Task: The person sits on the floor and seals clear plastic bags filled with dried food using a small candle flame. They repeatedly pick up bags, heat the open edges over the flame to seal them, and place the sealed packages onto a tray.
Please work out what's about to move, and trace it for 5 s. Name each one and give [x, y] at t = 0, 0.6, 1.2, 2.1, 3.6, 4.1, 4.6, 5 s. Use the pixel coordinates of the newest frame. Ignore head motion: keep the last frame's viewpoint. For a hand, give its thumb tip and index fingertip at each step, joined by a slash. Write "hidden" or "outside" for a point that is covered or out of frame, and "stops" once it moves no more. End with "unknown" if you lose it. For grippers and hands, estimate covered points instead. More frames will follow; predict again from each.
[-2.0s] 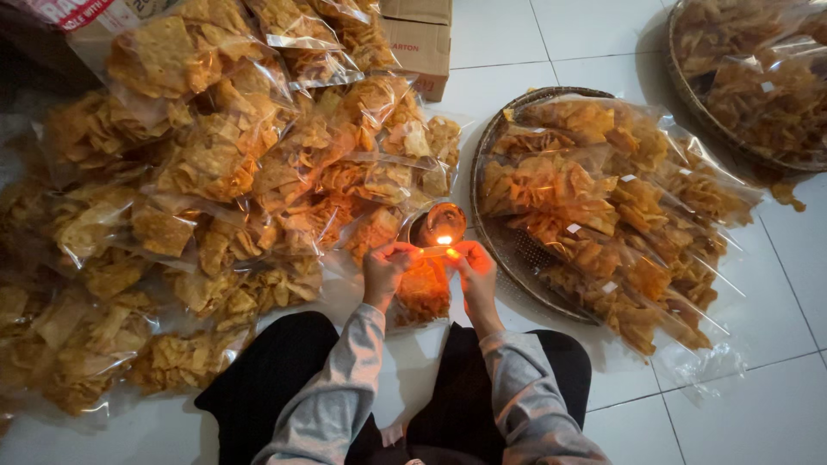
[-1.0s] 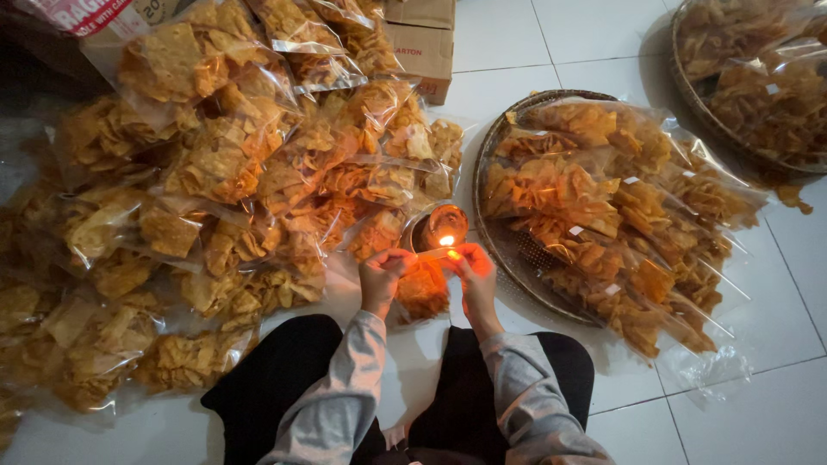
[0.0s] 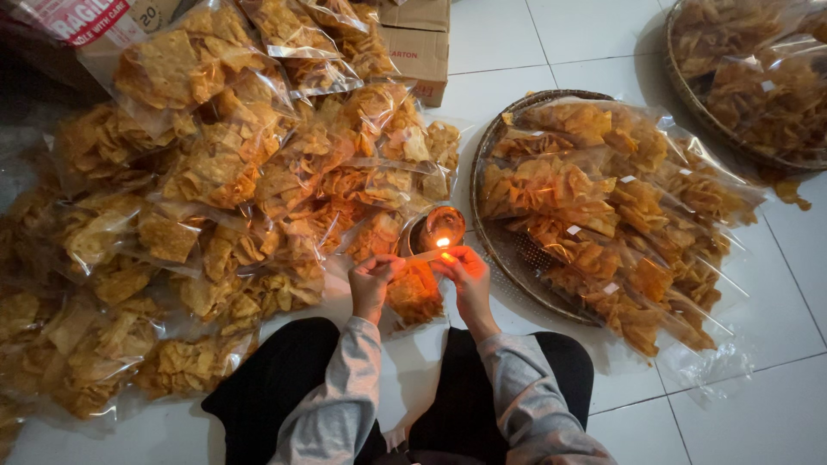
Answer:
clear plastic bag of chips: [415, 293] [425, 290] [431, 289] [448, 285] [457, 284] [462, 285] stops
left hand: [398, 262]/[397, 259] [411, 263]/[410, 260] [422, 267]/[421, 260] [429, 259]/[428, 256] [432, 259]/[430, 256] stops
right hand: [449, 257]/[445, 255] [464, 260]/[469, 252] [489, 257]/[491, 253] [471, 251]/[468, 253] [490, 248]/[487, 251] [498, 253]/[494, 256] [504, 255]/[500, 259] [506, 259]/[504, 262]

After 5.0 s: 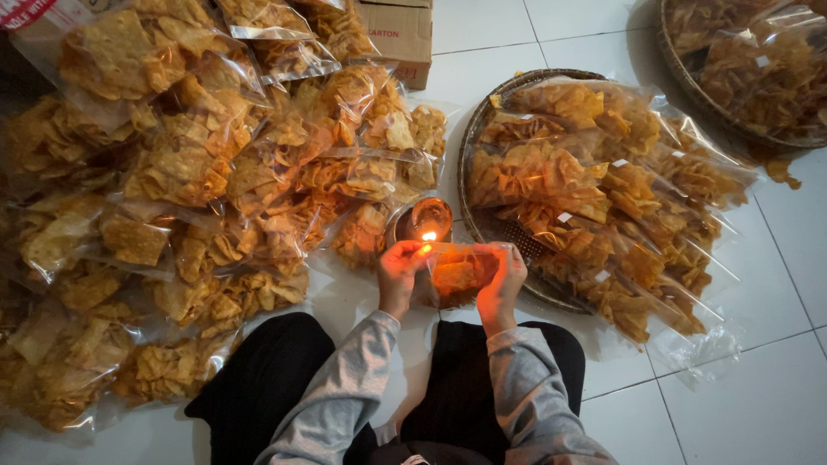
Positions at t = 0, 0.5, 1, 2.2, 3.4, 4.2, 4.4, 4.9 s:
clear plastic bag of chips: [457, 275] [460, 276] [462, 282] [383, 308] outside stops
clear plastic bag of chips: [535, 177] [535, 177] [535, 177] [535, 177] [535, 177] [535, 177] [541, 171] [568, 247]
left hand: [424, 251]/[424, 248] [425, 251]/[427, 249] [434, 263]/[433, 259] [324, 308]/[323, 300] [140, 231]/[173, 222] [452, 322]/[444, 326] [453, 319]/[444, 321] [455, 307]/[468, 290]
right hand: [496, 247]/[494, 250] [503, 252]/[499, 252] [486, 249]/[496, 243] [499, 266]/[501, 270] [558, 236]/[580, 227] [577, 187]/[601, 170] [576, 155]/[581, 155] [659, 223]/[664, 231]

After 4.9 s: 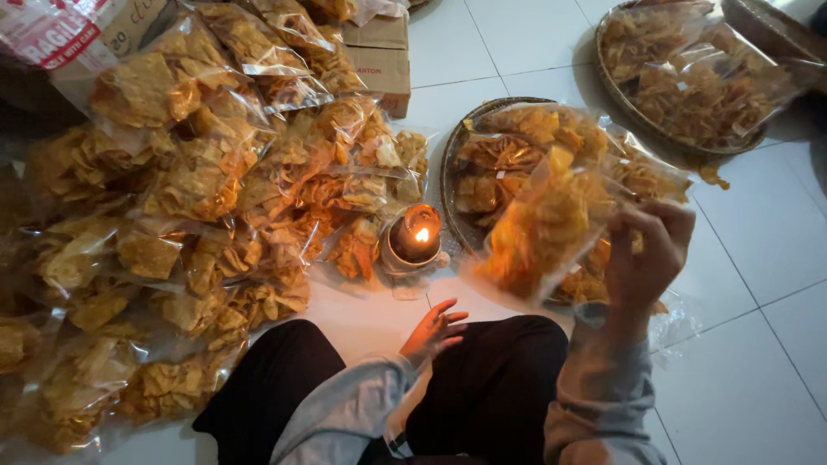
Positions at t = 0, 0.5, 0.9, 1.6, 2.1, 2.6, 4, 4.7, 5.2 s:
clear plastic bag of chips: [543, 232] [499, 294] [480, 314] [428, 276] [449, 342] [432, 304] [446, 326] [459, 326] [453, 313]
left hand: [446, 315]/[456, 299] [448, 322]/[447, 324] [461, 368]/[457, 312] [423, 318]/[404, 270] [433, 369]/[423, 282] [430, 335]/[408, 277] [439, 334]/[439, 297] [452, 346]/[445, 297] [458, 344]/[441, 291]
right hand: [616, 213]/[620, 219] [549, 295]/[552, 300] [514, 309]/[517, 319] [439, 323]/[444, 290] [444, 297]/[430, 279] [424, 327]/[436, 292] [461, 321]/[442, 314] [453, 298]/[443, 297] [475, 291]/[465, 286]

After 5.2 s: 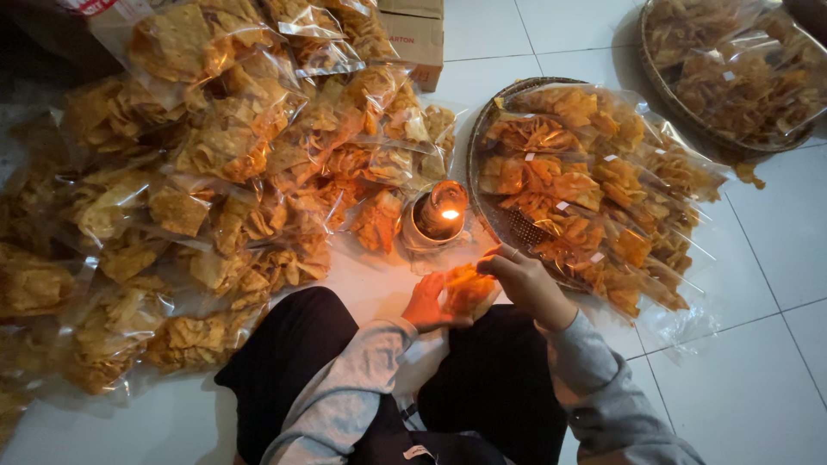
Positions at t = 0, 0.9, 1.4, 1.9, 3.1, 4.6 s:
clear plastic bag of chips: [467, 293] [475, 303] [479, 295] [475, 295] [469, 295] [442, 265]
left hand: [468, 324]/[454, 272] [478, 335]/[478, 280] [477, 308]/[477, 280] [478, 318]/[469, 270] [463, 322]/[462, 279] [449, 302]/[422, 241]
right hand: [492, 273]/[482, 267] [476, 283]/[480, 281] [500, 267]/[488, 259] [482, 268]/[473, 264] [478, 318]/[472, 283] [441, 297]/[465, 242]

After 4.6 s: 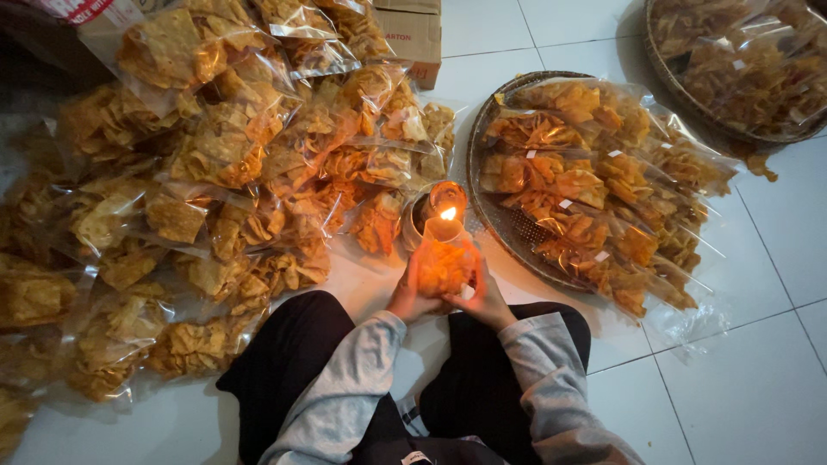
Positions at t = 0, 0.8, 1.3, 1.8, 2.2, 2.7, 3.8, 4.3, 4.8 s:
clear plastic bag of chips: [445, 265] [451, 286] [453, 288] [457, 296] [453, 293] [451, 291] [440, 301] [438, 290] [445, 290]
left hand: [452, 302]/[425, 241] [447, 318]/[443, 260] [445, 320]/[447, 268] [443, 321]/[450, 276] [448, 306]/[450, 277] [448, 292]/[448, 273] [449, 284]/[439, 274] [435, 275]/[423, 268] [444, 280]/[427, 269]
right hand: [444, 298]/[467, 241] [478, 301]/[477, 299] [471, 306]/[474, 301] [498, 299]/[499, 292] [479, 286]/[479, 277] [478, 286]/[483, 276] [471, 289]/[474, 283] [472, 284]/[474, 279] [474, 294]/[481, 284]

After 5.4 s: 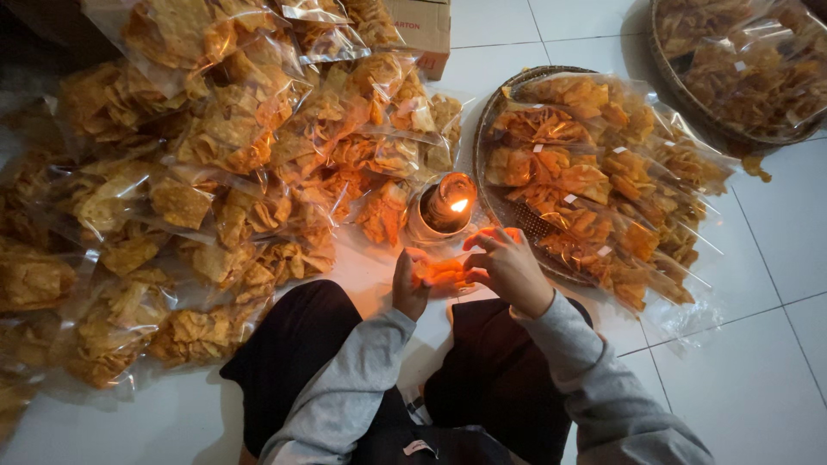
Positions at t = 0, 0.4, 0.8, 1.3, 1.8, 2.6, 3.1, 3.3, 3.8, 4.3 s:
left hand: [435, 280]/[423, 260] [449, 276]/[424, 263] [438, 270]/[429, 269] [428, 265]/[423, 272] [425, 235]/[420, 245] [430, 239]/[429, 238] [426, 228]/[430, 226] [417, 229]/[428, 229] [416, 233]/[428, 232] [414, 243]/[419, 238]
right hand: [468, 279]/[468, 270] [463, 285]/[473, 277] [494, 285]/[459, 274] [488, 288]/[461, 280] [459, 258]/[477, 268] [464, 239]/[448, 235] [476, 220]/[458, 227] [475, 224]/[458, 228] [480, 228]/[464, 234] [477, 238]/[468, 229]

